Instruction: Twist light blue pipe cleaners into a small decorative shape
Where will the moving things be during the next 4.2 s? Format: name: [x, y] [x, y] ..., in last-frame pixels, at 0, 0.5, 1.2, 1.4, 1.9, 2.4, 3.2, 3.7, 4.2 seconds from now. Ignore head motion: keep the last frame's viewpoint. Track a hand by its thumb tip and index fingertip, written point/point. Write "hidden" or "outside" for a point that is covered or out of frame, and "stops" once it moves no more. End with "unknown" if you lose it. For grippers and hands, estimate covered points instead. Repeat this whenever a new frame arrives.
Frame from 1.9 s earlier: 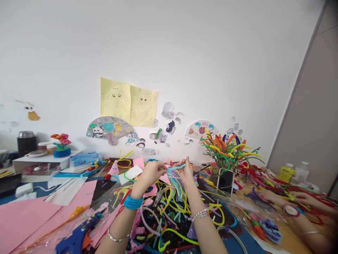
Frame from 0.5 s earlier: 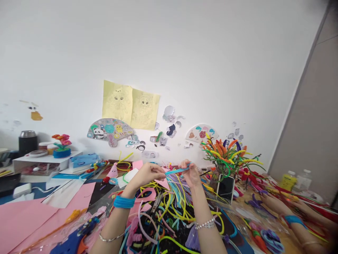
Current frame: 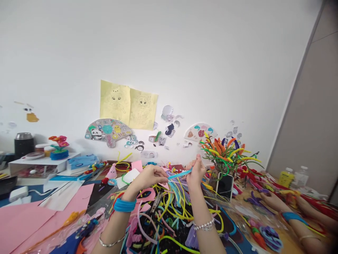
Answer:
light blue pipe cleaner: [180, 174] [172, 183] [171, 161] [171, 162] [169, 164] [167, 165] [164, 167] stops
left hand: [170, 181]/[169, 181] [177, 187]/[176, 196] [167, 161]/[169, 163] [167, 162]/[170, 165] [168, 165]/[169, 170] [164, 165]/[166, 168] [163, 167]/[160, 172] [160, 163]/[155, 171] [163, 166]/[160, 171]
right hand: [200, 156]/[195, 166] [177, 158]/[178, 159] [174, 164]/[174, 158] [175, 163]/[175, 159] [172, 163]/[171, 163] [169, 163]/[169, 165] [165, 166]/[166, 167] [166, 166]/[166, 164] [168, 168]/[166, 170]

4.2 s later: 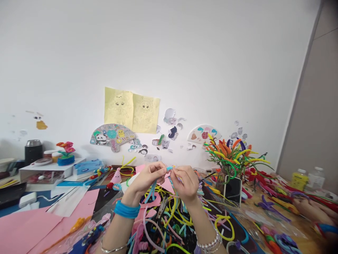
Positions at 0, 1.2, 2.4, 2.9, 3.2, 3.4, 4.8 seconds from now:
light blue pipe cleaner: [168, 169] [167, 166] [172, 171] [157, 172] [164, 159] [167, 158] [170, 166]
left hand: [168, 169]/[165, 174] [167, 166]/[164, 172] [170, 171]/[169, 178] [153, 156]/[160, 160] [166, 166]/[165, 167] [170, 168]/[169, 167] [172, 171]/[173, 173]
right hand: [173, 172]/[171, 173] [173, 169]/[171, 168] [172, 172]/[169, 174] [164, 176]/[165, 174] [168, 165]/[168, 166] [171, 165]/[170, 165] [172, 169]/[171, 167]

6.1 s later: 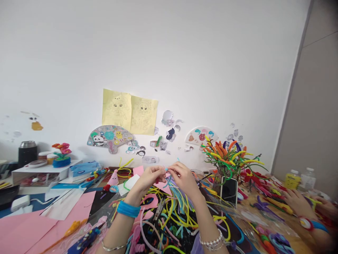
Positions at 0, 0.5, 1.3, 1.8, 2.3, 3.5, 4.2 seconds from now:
light blue pipe cleaner: [167, 174] [168, 171] [169, 171] [173, 170] [171, 171] [171, 169] [168, 165]
left hand: [167, 171]/[166, 176] [166, 171]/[167, 172] [168, 173]/[166, 178] [172, 172]/[172, 179] [172, 174]/[170, 181] [171, 171]/[172, 175] [169, 172]/[170, 171]
right hand: [170, 170]/[165, 172] [171, 171]/[169, 173] [173, 172]/[168, 172] [175, 170]/[173, 172] [175, 172]/[172, 171] [176, 171]/[173, 170] [174, 171]/[167, 166]

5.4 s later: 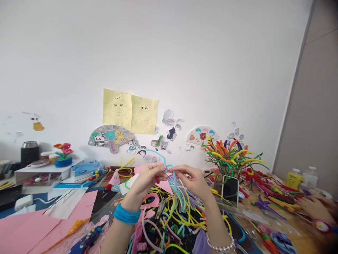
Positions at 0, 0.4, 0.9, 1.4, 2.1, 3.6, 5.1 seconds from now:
light blue pipe cleaner: [168, 167] [167, 169] [168, 171] [172, 167] [172, 165] [173, 162] [166, 171]
left hand: [168, 167]/[168, 171] [167, 168]/[166, 174] [171, 170]/[170, 172] [171, 167]/[171, 171] [172, 165]/[172, 171] [170, 167]/[172, 172] [161, 169]/[167, 162]
right hand: [177, 172]/[172, 171] [175, 176]/[167, 172] [174, 173]/[172, 173] [176, 170]/[173, 172] [175, 168]/[173, 167] [172, 165]/[172, 167] [170, 172]/[170, 174]

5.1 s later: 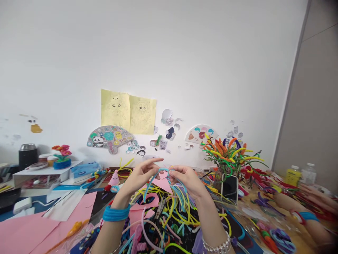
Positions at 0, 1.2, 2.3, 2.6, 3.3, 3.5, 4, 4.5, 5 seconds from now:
light blue pipe cleaner: [164, 171] [171, 173] [170, 173] [169, 175] [169, 169] [168, 169] [170, 170] [165, 165] [165, 162]
left hand: [160, 168]/[165, 162] [165, 175]/[167, 176] [165, 177]/[170, 174] [164, 177]/[167, 178] [168, 171]/[168, 170] [167, 166]/[168, 169] [169, 168]/[170, 171] [163, 163]/[164, 164] [165, 165]/[162, 164]
right hand: [169, 172]/[168, 174] [168, 174]/[167, 176] [170, 171]/[169, 176] [168, 173]/[167, 177] [171, 168]/[170, 167] [169, 168]/[168, 166] [171, 166]/[170, 166] [166, 168]/[162, 175] [167, 165]/[165, 164]

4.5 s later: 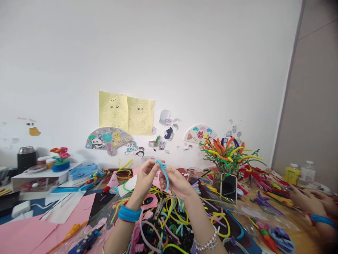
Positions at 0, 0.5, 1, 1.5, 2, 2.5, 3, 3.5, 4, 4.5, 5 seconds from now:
light blue pipe cleaner: [161, 166] [161, 163] [161, 164] [160, 165] [161, 166] [158, 170] [159, 172] [161, 173] [161, 172] [160, 170] [162, 166]
left hand: [159, 164]/[161, 165] [161, 166]/[159, 165] [162, 165]/[159, 164] [160, 166]/[162, 166] [159, 173]/[163, 166] [158, 171]/[161, 165] [159, 169]/[159, 174] [159, 168]/[160, 171] [160, 170]/[161, 169] [158, 166]/[158, 170] [163, 169]/[163, 168]
right hand: [162, 169]/[159, 175] [163, 166]/[162, 165] [164, 165]/[163, 165] [163, 166]/[161, 169] [164, 165]/[163, 167] [162, 168]/[160, 169] [161, 171]/[161, 174] [163, 169]/[163, 174] [163, 170]/[162, 174] [164, 170]/[161, 173] [166, 168]/[163, 168]

